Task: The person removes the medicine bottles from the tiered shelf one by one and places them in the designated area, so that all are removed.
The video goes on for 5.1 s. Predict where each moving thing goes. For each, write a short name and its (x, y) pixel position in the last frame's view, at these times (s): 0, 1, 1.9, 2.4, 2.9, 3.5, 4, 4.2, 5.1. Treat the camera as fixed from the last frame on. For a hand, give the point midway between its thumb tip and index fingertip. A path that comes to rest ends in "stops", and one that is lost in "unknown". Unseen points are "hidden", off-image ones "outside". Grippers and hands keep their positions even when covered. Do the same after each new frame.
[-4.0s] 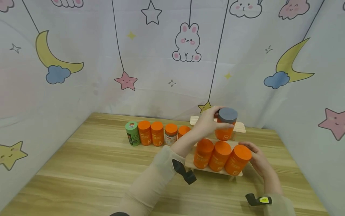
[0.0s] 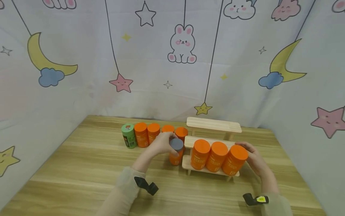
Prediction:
orange bottle with orange lid: (200, 154) (200, 154) (200, 154) (200, 154) (200, 154) (200, 155) (198, 152) (196, 150) (174, 135)
left hand: (176, 147) (178, 137) (195, 139) (199, 146) (201, 148) (201, 150) (197, 146) (195, 143) (173, 129)

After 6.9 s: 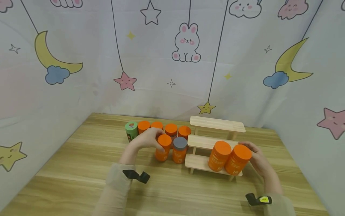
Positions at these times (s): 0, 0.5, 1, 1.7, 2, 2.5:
left hand: (163, 144) (165, 143) (165, 143) (167, 129) (175, 126) (191, 125)

